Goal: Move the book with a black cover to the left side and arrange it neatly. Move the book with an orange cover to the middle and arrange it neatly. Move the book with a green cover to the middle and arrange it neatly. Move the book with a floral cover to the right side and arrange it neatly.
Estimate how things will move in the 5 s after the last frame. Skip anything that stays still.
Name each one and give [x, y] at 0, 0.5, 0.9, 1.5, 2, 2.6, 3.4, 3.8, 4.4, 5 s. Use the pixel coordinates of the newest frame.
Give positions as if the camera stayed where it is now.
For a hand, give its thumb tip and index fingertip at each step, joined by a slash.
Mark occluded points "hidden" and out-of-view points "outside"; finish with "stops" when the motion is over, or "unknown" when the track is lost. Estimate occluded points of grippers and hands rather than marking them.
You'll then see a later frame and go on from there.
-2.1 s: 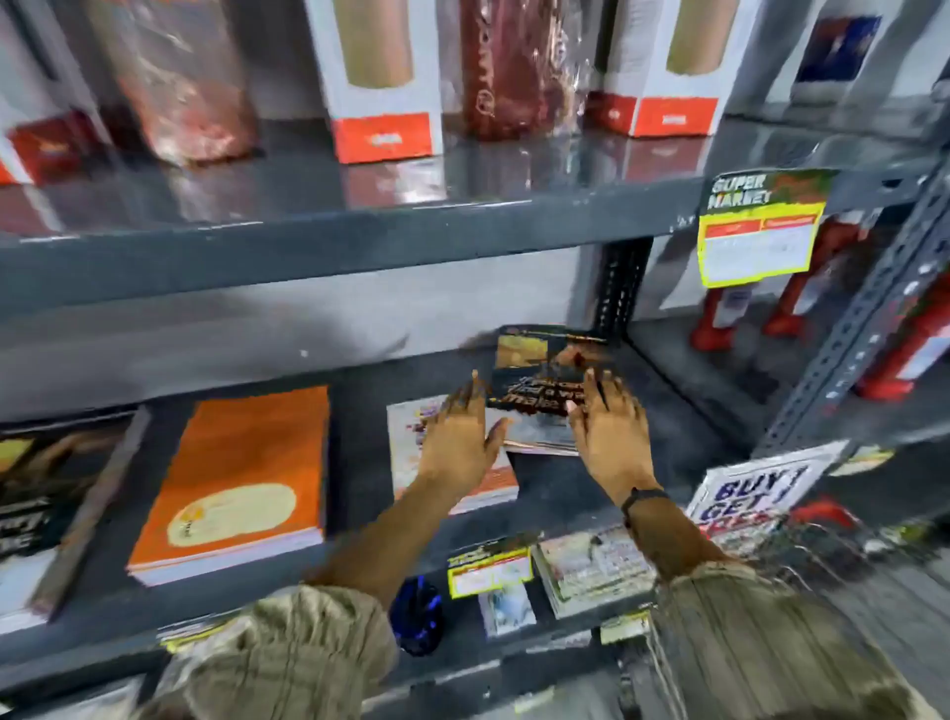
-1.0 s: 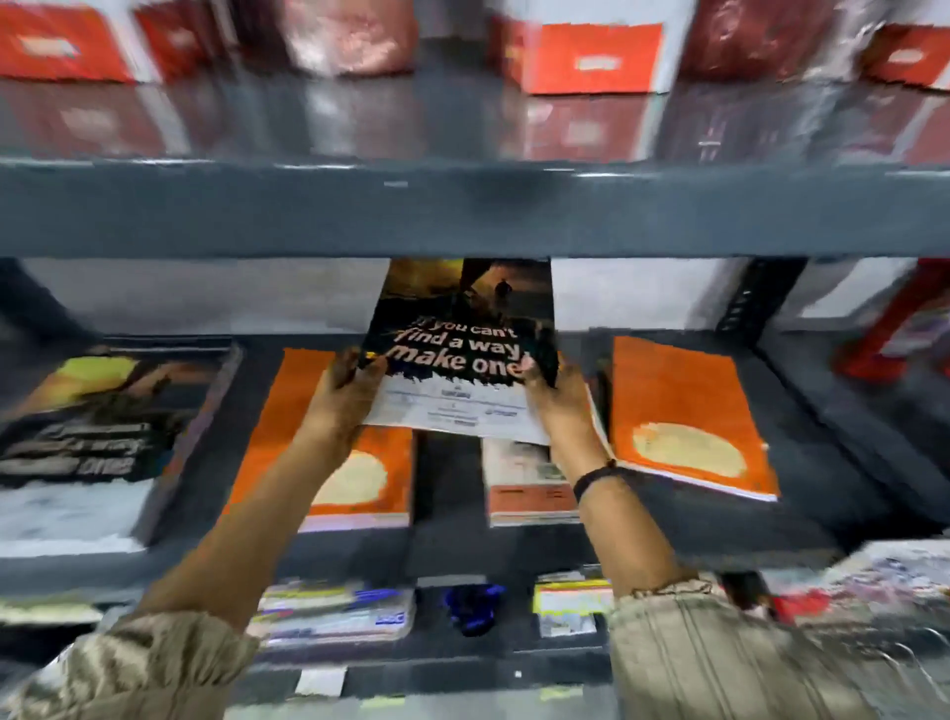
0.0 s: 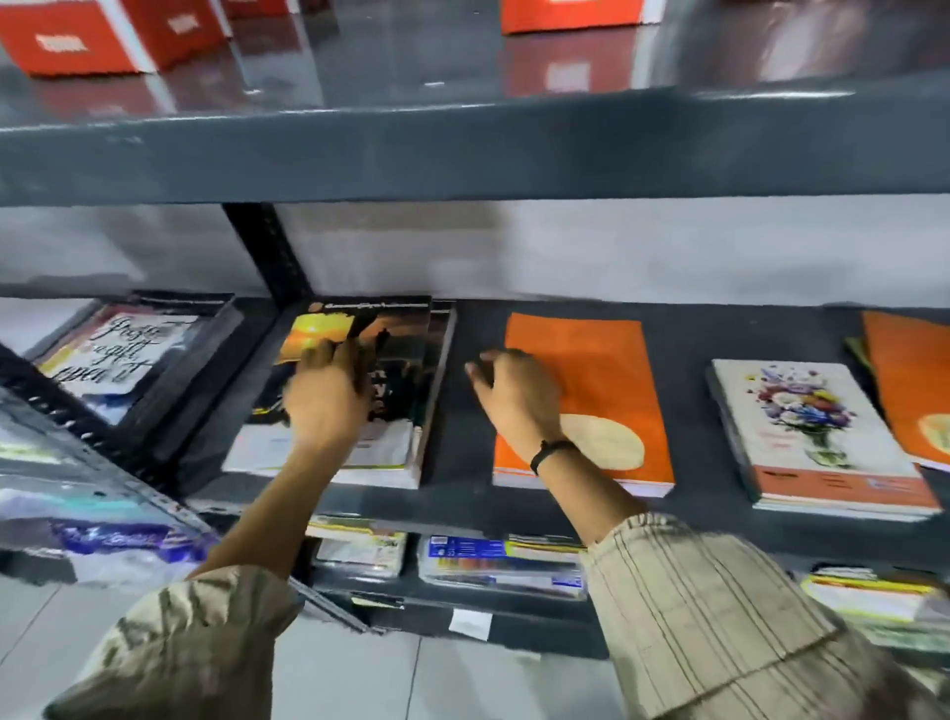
orange-cover notebook: [917, 383] outside outside [867, 330] [593, 388] [572, 391] stops
green Coffee notebook: hidden outside outside outside outside outside outside [808, 397] [829, 432] [794, 433]
left hand: [358, 369]/[347, 354] [938, 398]/[908, 402] outside [776, 335]/[768, 324] [532, 396]/[520, 401] [768, 388]/[752, 361] outside [815, 404]/[807, 397] [873, 390]/[849, 360] outside
right hand: [471, 362]/[482, 361] outside outside [904, 381]/[911, 385] [642, 420]/[672, 411] [887, 384]/[894, 381] outside [908, 421]/[912, 400] outside outside

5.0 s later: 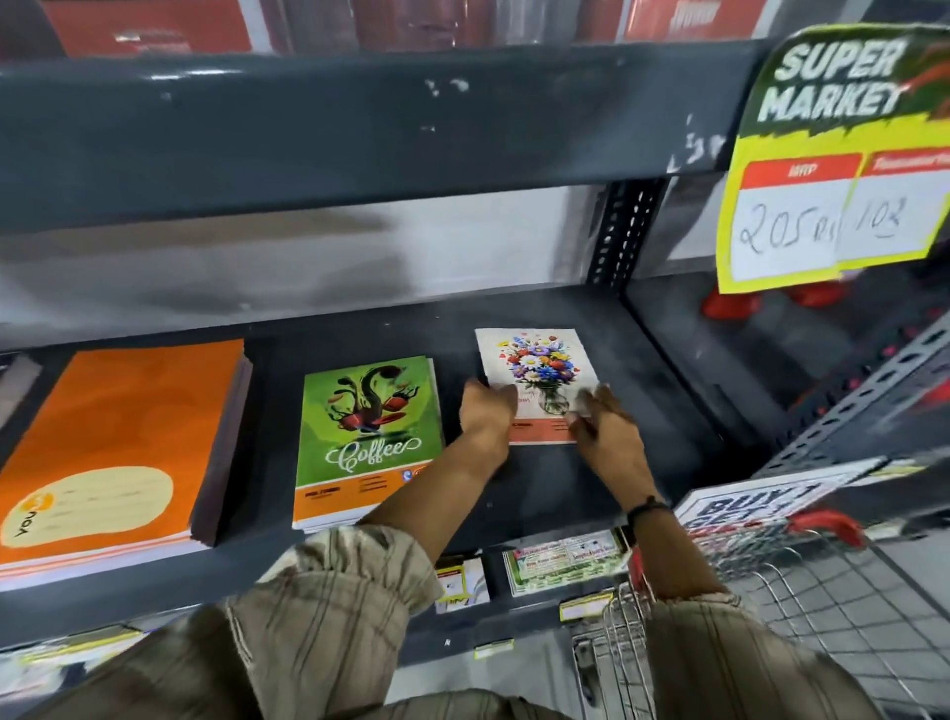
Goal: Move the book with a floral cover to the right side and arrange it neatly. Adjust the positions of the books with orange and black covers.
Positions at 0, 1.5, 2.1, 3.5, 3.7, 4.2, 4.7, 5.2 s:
white floral-cover notebook: [540, 383] [369, 432] [373, 428] [393, 420] stops
left hand: [516, 388]/[509, 390] [339, 519]/[309, 441] [339, 517]/[306, 453] [9, 579]/outside [9, 576]/outside outside outside outside
right hand: [569, 416]/[580, 391] [407, 485]/[427, 420] [417, 501]/[427, 444] [153, 547]/[180, 489] [141, 551]/[171, 492] outside outside outside

